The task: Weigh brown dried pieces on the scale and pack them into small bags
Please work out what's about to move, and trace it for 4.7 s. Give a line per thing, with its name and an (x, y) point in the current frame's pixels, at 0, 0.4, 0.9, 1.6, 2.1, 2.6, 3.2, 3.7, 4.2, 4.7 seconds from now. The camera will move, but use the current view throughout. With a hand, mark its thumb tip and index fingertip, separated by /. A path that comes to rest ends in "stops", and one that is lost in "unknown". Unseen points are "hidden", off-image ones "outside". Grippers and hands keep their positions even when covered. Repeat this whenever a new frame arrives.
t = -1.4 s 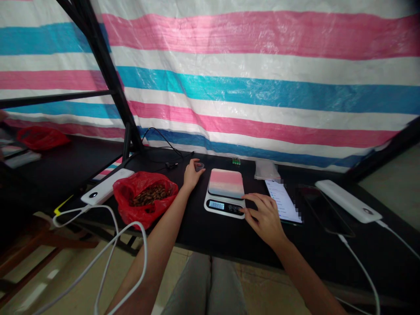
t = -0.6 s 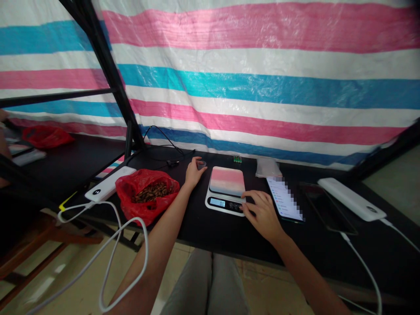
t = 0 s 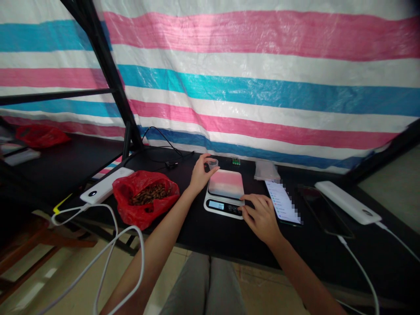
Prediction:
small clear plastic cup: (212, 164) (225, 173) (247, 205) (257, 197) (257, 197) (252, 194) stops
left hand: (218, 169)/(212, 156) (230, 179)/(229, 167) (254, 215)/(255, 188) (222, 193)/(225, 185) (213, 189)/(218, 185) (212, 188)/(217, 187) (222, 191)/(225, 194) (224, 192)/(226, 194) stops
right hand: (244, 207)/(241, 211) (244, 206)/(240, 209) (244, 208)/(244, 196) (257, 198)/(260, 190) (254, 197)/(258, 187) (253, 198)/(256, 185) (301, 194)/(295, 186) (299, 194)/(290, 191) (302, 195)/(293, 190) (299, 196)/(288, 195)

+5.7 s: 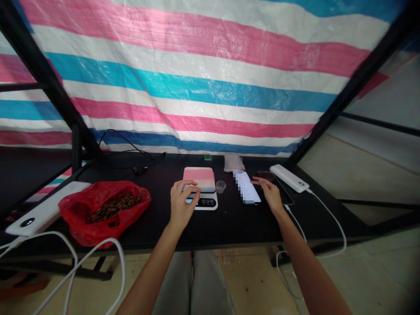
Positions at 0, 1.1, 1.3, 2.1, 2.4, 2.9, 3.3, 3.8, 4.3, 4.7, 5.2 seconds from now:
small clear zip bag: hidden hidden hidden (232, 163) (230, 163) (192, 166) (191, 158) (187, 164) (190, 166) (197, 171) (197, 169)
left hand: (198, 190)/(200, 192) (200, 192)/(203, 193) (200, 192)/(202, 193) (191, 188)/(193, 187) (191, 189)/(194, 189) (191, 168)/(194, 169) (195, 169)/(195, 171) (194, 170)/(195, 174) (194, 169)/(195, 174) (201, 177)/(199, 184) (193, 176)/(194, 174)
right hand: (259, 180)/(252, 179) (254, 183)/(250, 179) (253, 183)/(248, 181) (234, 170)/(231, 165) (233, 163)/(232, 161) (195, 172)/(190, 162) (197, 172)/(193, 162) (198, 172)/(193, 168) (197, 172)/(193, 171) (208, 166)/(205, 164) (203, 168)/(202, 167)

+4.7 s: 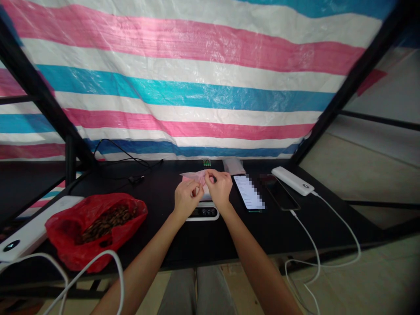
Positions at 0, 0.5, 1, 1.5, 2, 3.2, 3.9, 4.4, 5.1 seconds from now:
left hand: (199, 186)/(197, 193) (191, 185)/(192, 183) (201, 188)/(197, 171) (205, 193)/(199, 173) (203, 190)/(198, 171) (200, 192)/(198, 177) stops
right hand: (206, 173)/(203, 171) (202, 175)/(200, 174) (198, 178)/(194, 176) (264, 187)/(255, 184) (268, 196)/(259, 194) (272, 195)/(263, 197) (270, 196)/(262, 195) (270, 196)/(262, 197) (268, 201)/(258, 207)

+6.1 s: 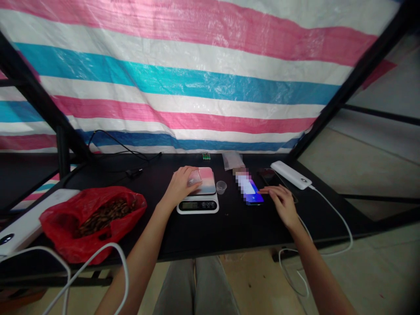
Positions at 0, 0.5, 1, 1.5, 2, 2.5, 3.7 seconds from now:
small clear plastic cup: (221, 187) (221, 187) (221, 187) (221, 187) (221, 187) (221, 187) (214, 181)
small clear zip bag: (195, 178) (196, 178) (196, 178) (197, 177) (197, 178) (197, 178) (185, 186)
red plastic bag of brown dried pieces: (93, 221) (93, 221) (93, 221) (93, 221) (93, 221) (93, 221) (103, 224)
left hand: (200, 184)/(200, 171) (200, 184)/(200, 171) (202, 184)/(201, 171) (203, 184)/(201, 170) (201, 180)/(200, 169) (201, 179)/(200, 170) (88, 217)/(87, 190)
right hand: (268, 191)/(259, 192) (261, 189)/(254, 185) (260, 189)/(253, 183) (257, 191)/(250, 183) (263, 179)/(255, 174) (260, 179)/(252, 177) (213, 188)/(217, 177)

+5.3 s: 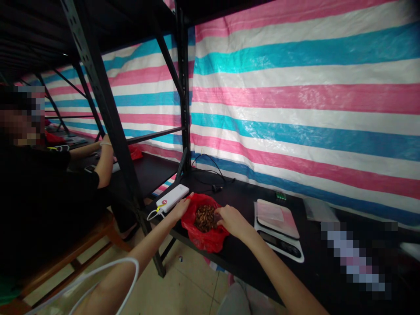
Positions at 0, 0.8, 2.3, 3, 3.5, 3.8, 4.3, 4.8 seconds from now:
small clear plastic cup: (217, 216) (213, 213) (304, 223) (294, 203) (288, 197) (280, 193) (304, 205) (222, 210)
small clear zip bag: (272, 213) (272, 213) (278, 212) (279, 205) (275, 201) (271, 197) (282, 214) (274, 214)
scoop of brown dried pieces: hidden (211, 215) (301, 223) (291, 204) (284, 199) (273, 196) (270, 204) (267, 214)
right hand: (218, 222)/(216, 216) (213, 218)/(209, 208) (306, 230)/(304, 218) (299, 209)/(295, 199) (293, 201)/(284, 194) (293, 197)/(278, 191) (309, 210)/(301, 198) (224, 214)/(221, 205)

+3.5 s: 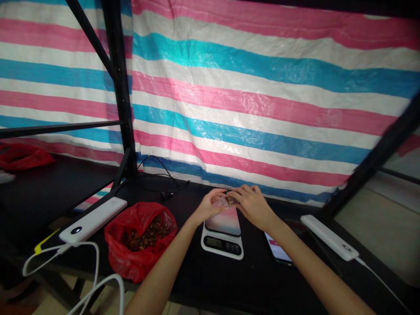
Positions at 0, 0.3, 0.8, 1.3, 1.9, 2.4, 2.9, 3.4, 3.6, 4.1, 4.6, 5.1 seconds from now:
small clear plastic cup: (231, 198) (224, 195) (243, 205) (164, 226) (161, 244) (155, 234) (151, 236) (154, 232) (151, 234) (179, 225) (172, 223) (179, 225)
small clear zip bag: (221, 204) (218, 199) (227, 216) (219, 218) stops
red plastic bag of brown dried pieces: (141, 238) (141, 238) (141, 238) (141, 245) (138, 248) (132, 245) (134, 248) (133, 242) (133, 238) (134, 237) (134, 249) (131, 248)
scoop of brown dried pieces: (229, 199) (220, 198) (216, 207) (212, 219) stops
scoop of brown dried pieces: hidden hidden hidden hidden hidden hidden hidden (153, 234) (151, 235) (182, 226) (175, 224) (181, 225)
left hand: (229, 210)/(226, 192) (224, 206)/(223, 190) (232, 222)/(230, 199) (145, 230)/(155, 206) (146, 206)/(148, 212) (146, 203)/(147, 209) (139, 205)/(136, 216) (144, 197)/(144, 204) (143, 195)/(145, 197) (138, 188)/(141, 195) (157, 235)/(155, 227) (152, 222)/(154, 222)
right hand: (236, 201)/(228, 195) (235, 198)/(223, 193) (247, 208)/(241, 198) (166, 231)/(164, 219) (159, 248)/(161, 241) (154, 240)/(152, 230) (153, 243)/(148, 233) (151, 239)/(152, 226) (147, 241)/(150, 226) (178, 229)/(181, 219) (170, 231)/(174, 219) (178, 229)/(182, 216)

